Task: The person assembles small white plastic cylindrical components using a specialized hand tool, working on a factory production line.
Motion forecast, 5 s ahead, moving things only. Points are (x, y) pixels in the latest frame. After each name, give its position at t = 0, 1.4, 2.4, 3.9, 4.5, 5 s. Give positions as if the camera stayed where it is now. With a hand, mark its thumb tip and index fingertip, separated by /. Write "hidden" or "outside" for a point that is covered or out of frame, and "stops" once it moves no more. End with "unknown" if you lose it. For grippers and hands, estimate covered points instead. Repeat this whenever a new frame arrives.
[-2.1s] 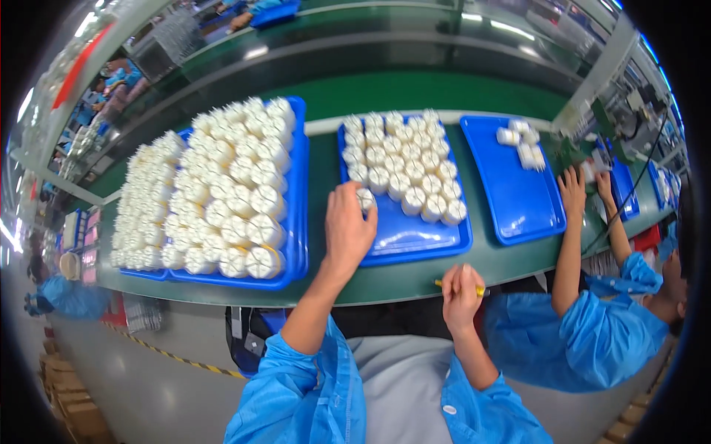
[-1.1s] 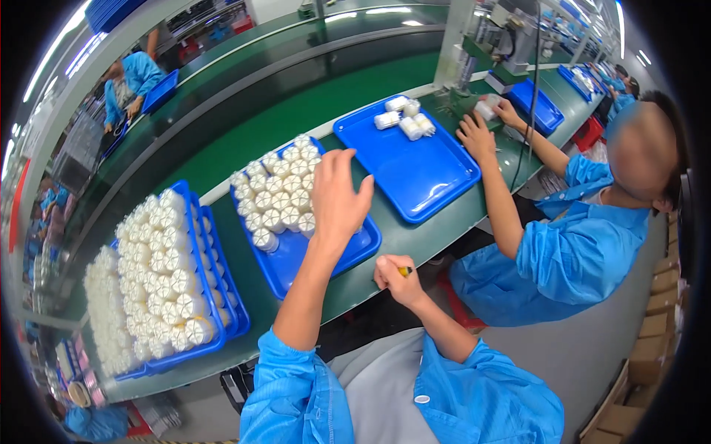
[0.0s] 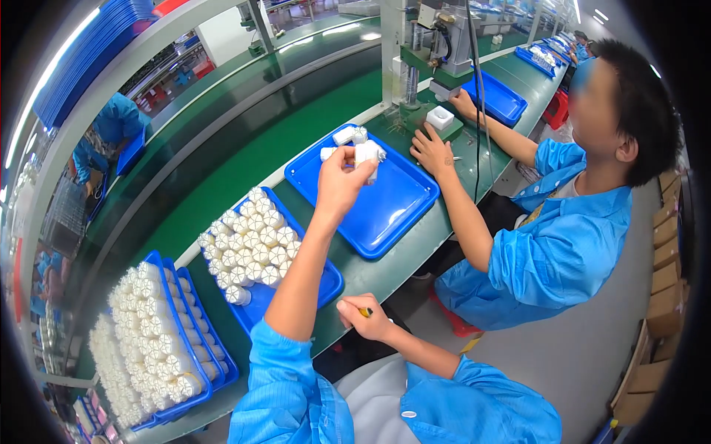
white cylindrical component with yellow band: (366, 159) (248, 362) (250, 335) (265, 329) (264, 341) (260, 346)
left hand: (373, 163)/(364, 158) (272, 360)/(242, 343) (253, 341)/(231, 324) (264, 334)/(264, 311) (251, 351)/(271, 318) (239, 355)/(273, 323)
right hand: (340, 304)/(351, 322) (358, 289)/(366, 312) (359, 289)/(367, 311) (353, 298)/(358, 319) (352, 297)/(358, 319) (353, 296)/(350, 313)

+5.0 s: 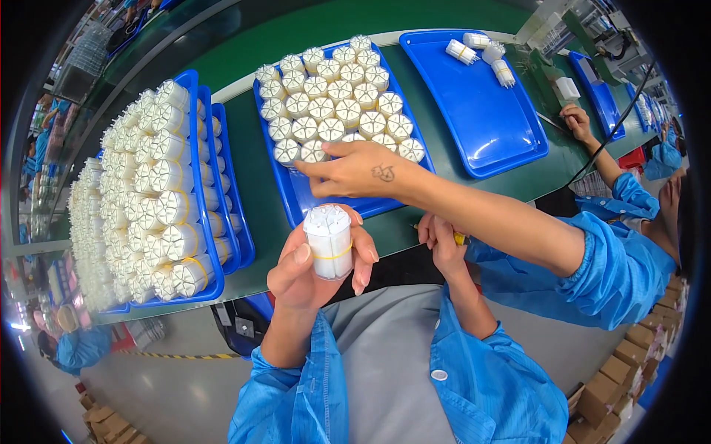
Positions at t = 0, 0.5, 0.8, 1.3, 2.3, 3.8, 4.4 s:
white cylindrical component with yellow band: (329, 241) (319, 251) (350, 223) (326, 178) hidden (334, 171) (334, 171)
white cylindrical component with yellow band: (461, 51) (461, 51) (461, 51) (461, 51) (461, 51) (385, 188) (369, 212)
left hand: (294, 250)/(356, 211) (276, 246)/(350, 229) (340, 233)/(364, 198) (337, 187)/(315, 162) (460, 76)/(466, 47) (396, 207)/(391, 149) (390, 226)/(375, 175)
right hand: (439, 209)/(423, 226) (440, 211)/(427, 237) (440, 210)/(427, 235) (438, 214)/(426, 237) (422, 215)/(418, 236) (431, 208)/(422, 232) (463, 212)/(447, 240)

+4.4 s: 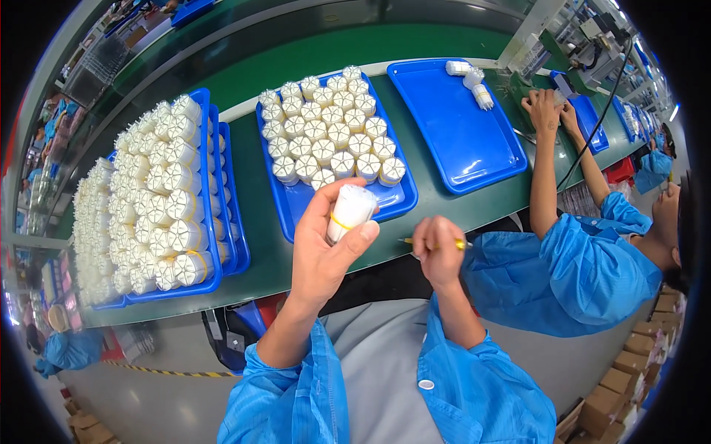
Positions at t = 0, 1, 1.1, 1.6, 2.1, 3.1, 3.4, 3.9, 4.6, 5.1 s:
yellow-handled pick tool: (442, 243) (449, 257) (448, 250) (448, 250) (438, 257) (427, 253) (423, 250) (433, 241) (427, 236) (423, 235)
white cylindrical component with yellow band: (351, 215) (368, 253) (368, 253) (359, 250) (360, 256) (352, 254) (352, 253) (339, 252) (364, 250) (302, 237)
left hand: (368, 225)/(357, 184) (388, 260)/(378, 218) (389, 259)/(378, 219) (381, 264)/(368, 223) (379, 266)/(369, 222) (370, 262)/(358, 221) (364, 256)/(355, 222) (361, 263)/(346, 221) (371, 260)/(361, 226) (314, 247)/(300, 210)
right hand: (440, 221)/(428, 248) (473, 231)/(443, 264) (462, 215)/(441, 256) (475, 216)/(449, 254) (460, 229)/(437, 264) (447, 227)/(423, 261) (427, 219)/(414, 256) (457, 205)/(436, 245) (435, 204)/(426, 238) (433, 200)/(429, 233)

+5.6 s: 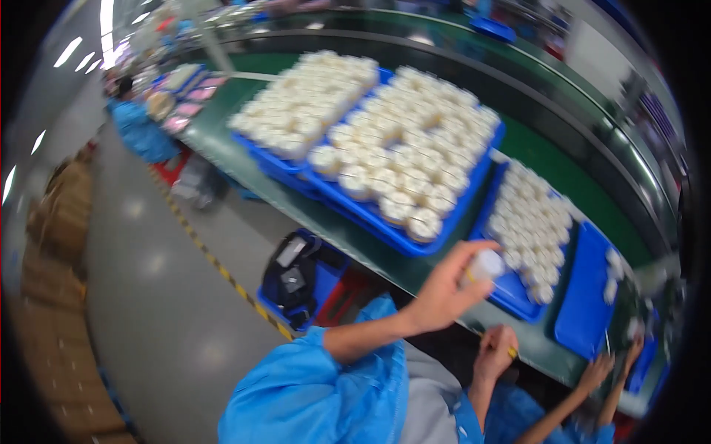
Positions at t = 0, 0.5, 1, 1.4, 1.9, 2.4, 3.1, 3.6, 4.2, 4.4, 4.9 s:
yellow-handled pick tool: (505, 351) (496, 338) stops
white cylindrical component with yellow band: (483, 268) (478, 267) (485, 281) (488, 293) (488, 305) (479, 281) (478, 285) (480, 292) (481, 297) stops
left hand: (490, 284)/(492, 245) (486, 284)/(490, 247) (481, 287)/(497, 259) (482, 313)/(498, 272) (485, 309)/(502, 294) (483, 297)/(486, 257) (478, 278)/(488, 270) (478, 289)/(492, 281) (471, 279)/(501, 287) stops
right hand: (509, 325)/(492, 338) (500, 318)/(482, 332) stops

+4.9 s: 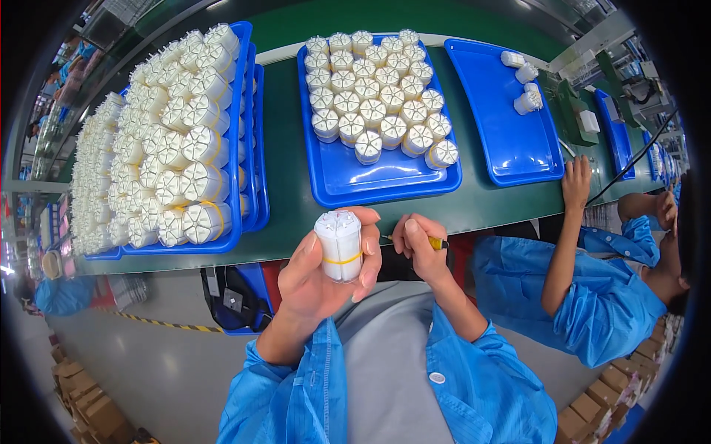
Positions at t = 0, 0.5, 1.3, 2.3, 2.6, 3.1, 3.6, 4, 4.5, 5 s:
yellow-handled pick tool: (425, 242) (477, 244) hidden (450, 233) (453, 236) (449, 238) (441, 242) (443, 245) (438, 239) (442, 252)
white cylindrical component with yellow band: (339, 244) (355, 256) (365, 262) (364, 255) (366, 257) (367, 254) (368, 256) (360, 254) (360, 256) (360, 260)
left hand: (304, 235)/(369, 207) (363, 286)/(381, 228) (339, 251)/(380, 238) (345, 247)/(375, 236) (344, 248)/(379, 239) (345, 244)/(378, 234) (350, 247)/(379, 238) (339, 245)/(372, 237) (339, 248)/(370, 239) (338, 252)/(370, 240)
right hand: (410, 219)/(402, 245) (509, 215)/(475, 254) unknown

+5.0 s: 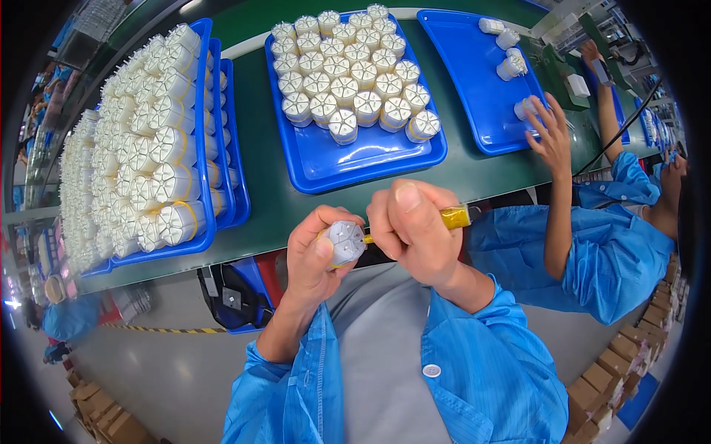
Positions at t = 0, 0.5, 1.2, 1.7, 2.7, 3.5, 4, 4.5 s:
yellow-handled pick tool: (424, 226) (427, 213) (437, 201) (455, 202) (438, 195) (450, 201) stops
white cylindrical component with yellow band: (342, 243) (342, 239) (309, 164) (301, 132) stops
white cylindrical component with yellow band: (526, 109) (526, 109) (526, 109) (526, 109) (498, 104) (417, 150) (417, 168) (418, 199)
left hand: (317, 237)/(352, 221) (316, 235)/(353, 218) (321, 169)/(301, 145) (332, 133)/(295, 90) (500, 111)/(499, 101) (410, 147)/(432, 118) (401, 189)/(427, 132) (432, 238)/(431, 166)
right hand: (405, 187)/(408, 238) (413, 173)/(413, 224) (444, 167)/(431, 205) (446, 174)/(433, 206) (423, 176)/(420, 200) (432, 178)/(426, 203) stops

